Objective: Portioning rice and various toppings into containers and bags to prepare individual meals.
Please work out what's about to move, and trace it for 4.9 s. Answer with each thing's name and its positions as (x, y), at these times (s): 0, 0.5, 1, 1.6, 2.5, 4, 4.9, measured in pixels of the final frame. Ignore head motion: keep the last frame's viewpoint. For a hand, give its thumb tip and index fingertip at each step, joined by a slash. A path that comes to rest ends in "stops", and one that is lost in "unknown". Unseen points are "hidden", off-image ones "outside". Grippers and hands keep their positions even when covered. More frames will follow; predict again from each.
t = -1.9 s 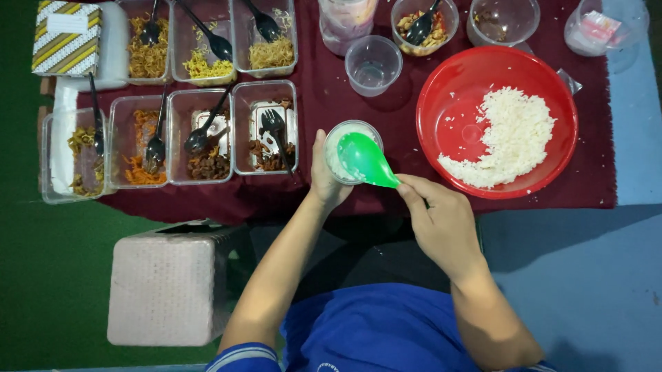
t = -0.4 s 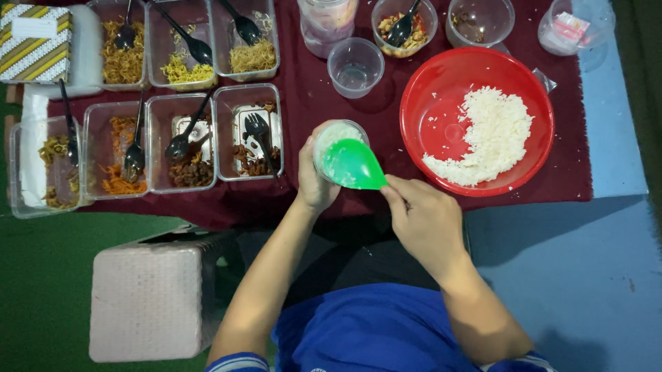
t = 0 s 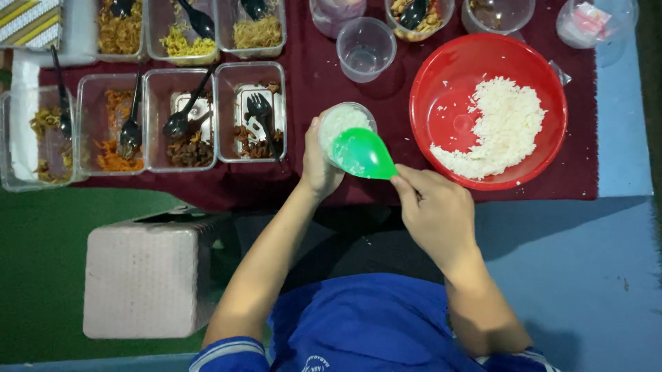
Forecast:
small clear cup of rice: (346, 134) (345, 136) (340, 132) (333, 133) (346, 133) (440, 113) (439, 108)
green rice scoop: (373, 159) (372, 158) (468, 141) (555, 141) stops
red bowl of rice: (488, 112) (488, 112) (488, 112) (488, 112) (589, 113) (570, 112) (570, 112)
left hand: (314, 116)/(342, 105) (316, 116)/(348, 112) (318, 115)/(352, 116) (322, 117)/(358, 114) (339, 133)/(365, 114) (378, 146)/(385, 134) (366, 143)/(343, 104)
right hand: (395, 177)/(393, 166) (399, 174)/(394, 166) (489, 169)/(492, 159) (566, 147)/(588, 142) (619, 173)/(611, 182) (421, 132)/(474, 88) (391, 182)/(404, 149)

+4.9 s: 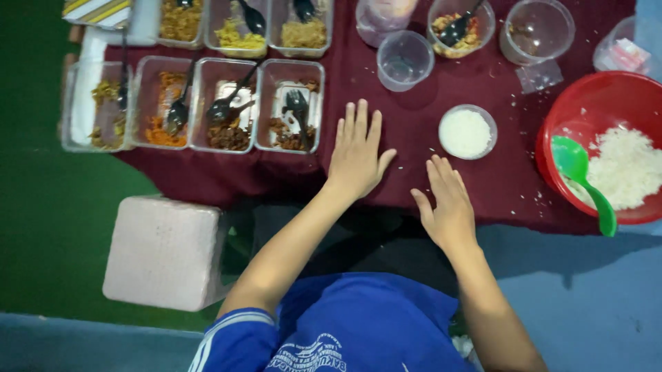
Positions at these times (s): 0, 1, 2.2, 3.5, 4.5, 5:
clear rectangular container of brown fried noodles: (181, 17) (181, 17) outside (180, 3) (384, 149) (393, 145)
black plastic spoon: outside outside outside outside (409, 156) (409, 156)
left hand: (394, 151)/(377, 112) (392, 190)/(393, 168) (126, 18)/(117, 12) (104, 17)/outside (345, 117)/(358, 113) (370, 160)/(356, 121)
right hand: (413, 191)/(430, 161) (401, 162)/(399, 154) (211, 39)/outside (318, 75)/(324, 45) (481, 156)/(474, 156) (424, 177)/(433, 164)

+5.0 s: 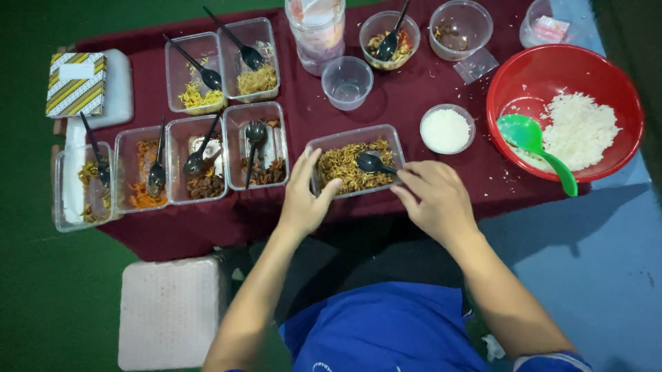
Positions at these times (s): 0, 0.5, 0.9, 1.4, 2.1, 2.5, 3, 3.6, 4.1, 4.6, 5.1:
bunch of small zip bags with yellowish stains: hidden (314, 3) (314, 3) (312, 7) (317, 14) (314, 11) (313, 13) outside (313, 50) (297, 64) (283, 64)
bunch of clear zip bags with red strips: hidden hidden hidden hidden hidden hidden hidden hidden (337, 47) (332, 74) (335, 82)
left hand: (339, 181)/(318, 149) (314, 127)/(315, 120) (286, 48)/(312, 9) (300, 37)/(314, 28) (313, 27)/(298, 6) outside/(294, 5) (286, 21)/(285, 8) outside (337, 78)/(311, 32) (315, 73)/(306, 65) (296, 68)/(294, 64)
right hand: (393, 185)/(398, 171) (394, 158)/(393, 147) (366, 92)/(368, 63) (346, 71)/(346, 41) (354, 69)/(357, 36) (353, 60)/(355, 27) (363, 59)/(366, 28) (354, 47)/(360, 2) (333, 65)/(334, 52) (344, 73)/(350, 65) (357, 90)/(360, 76)

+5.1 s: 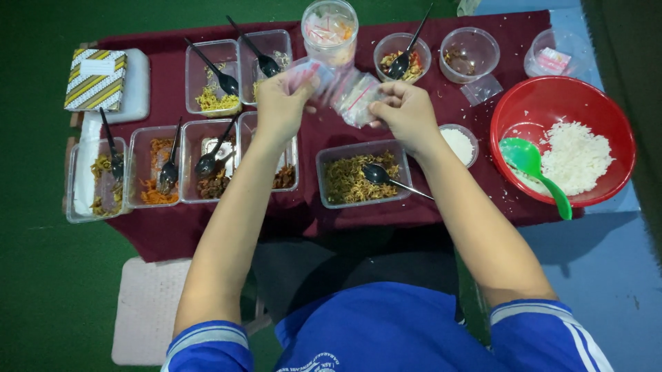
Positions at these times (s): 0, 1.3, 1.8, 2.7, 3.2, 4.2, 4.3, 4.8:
bunch of small zip bags with yellowish stains: (308, 79) (354, 105) (352, 108) (335, 119) stops
bunch of clear zip bags with red strips: (354, 97) (554, 48) (550, 58) stops
small clear zip bag: hidden hidden hidden hidden hidden outside outside (359, 48)
left hand: (317, 81)/(315, 77) (347, 126)/(347, 118) (335, 118)/(337, 113) (330, 52)/(327, 50) (330, 49)/(329, 40) (315, 12)/(306, 8) (316, 18)/(314, 13) (339, 66)/(347, 48)
right hand: (372, 105)/(376, 92) (558, 54)/(561, 60) (517, 66)/(516, 53) (386, 136)/(385, 133) (370, 146)/(369, 142) (368, 142)/(368, 132) (370, 133)/(369, 120) (375, 106)/(390, 72)

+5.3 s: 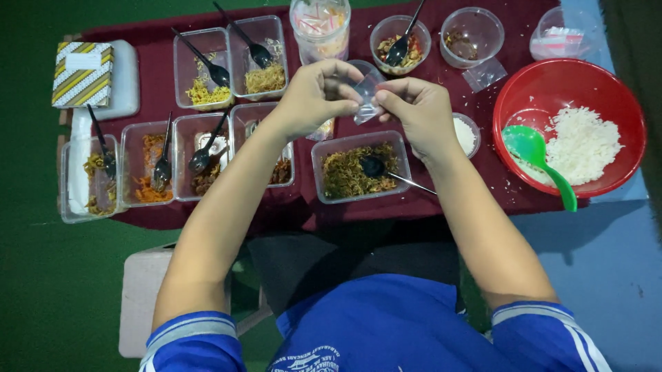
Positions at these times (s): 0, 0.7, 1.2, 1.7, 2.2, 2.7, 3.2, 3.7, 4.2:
bunch of small zip bags with yellowish stains: (323, 129) (320, 118) (325, 123) (323, 122) (315, 121) (309, 111) (306, 118) (308, 113) (313, 120)
small clear zip bag: (369, 98) (571, 36) (564, 37) (554, 39) stops
small clear zip bag: hidden hidden hidden hidden hidden hidden (319, 138) (325, 142) (334, 145)
left hand: (360, 109)/(361, 82) (314, 123)/(317, 105) (318, 120)/(319, 125) (307, 120)/(316, 109) (319, 105)/(314, 90) (298, 109)/(302, 102) (298, 117)/(299, 106) (307, 112)/(308, 84) (324, 122)/(318, 106)
right hand: (376, 94)/(375, 89) (576, 46)/(583, 40) (508, 42)/(520, 26) (333, 125)/(327, 105) (336, 129)/(318, 95) (320, 119)/(317, 101) (317, 120)/(315, 114) (324, 128)/(325, 109) (331, 133)/(331, 114)

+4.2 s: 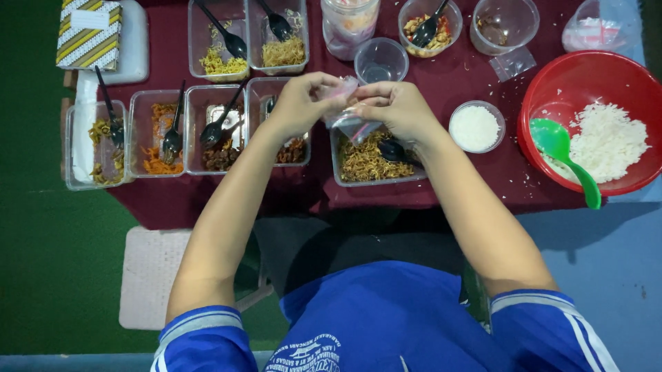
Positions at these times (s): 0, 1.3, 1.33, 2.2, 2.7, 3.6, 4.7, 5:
bunch of small zip bags with yellowish stains: (339, 97) (356, 72) (354, 67) (390, 69) stops
small clear zip bag: (357, 126) (394, 111) (399, 108) (450, 109) (426, 152) (388, 183) (377, 175) (375, 179)
left hand: (347, 101)/(341, 83) (353, 87)/(350, 72) (352, 83)/(350, 66) (387, 88)/(382, 73) (418, 156)/(424, 112) (381, 177)/(386, 171) (379, 190)/(375, 191) (387, 198)/(382, 199)
right hand: (355, 113)/(356, 92) (403, 101)/(406, 82) (409, 100)/(411, 80) (464, 105)/(467, 78) (425, 154)/(433, 91) (393, 179)/(393, 151) (376, 191)/(382, 183) (386, 185)/(388, 179)

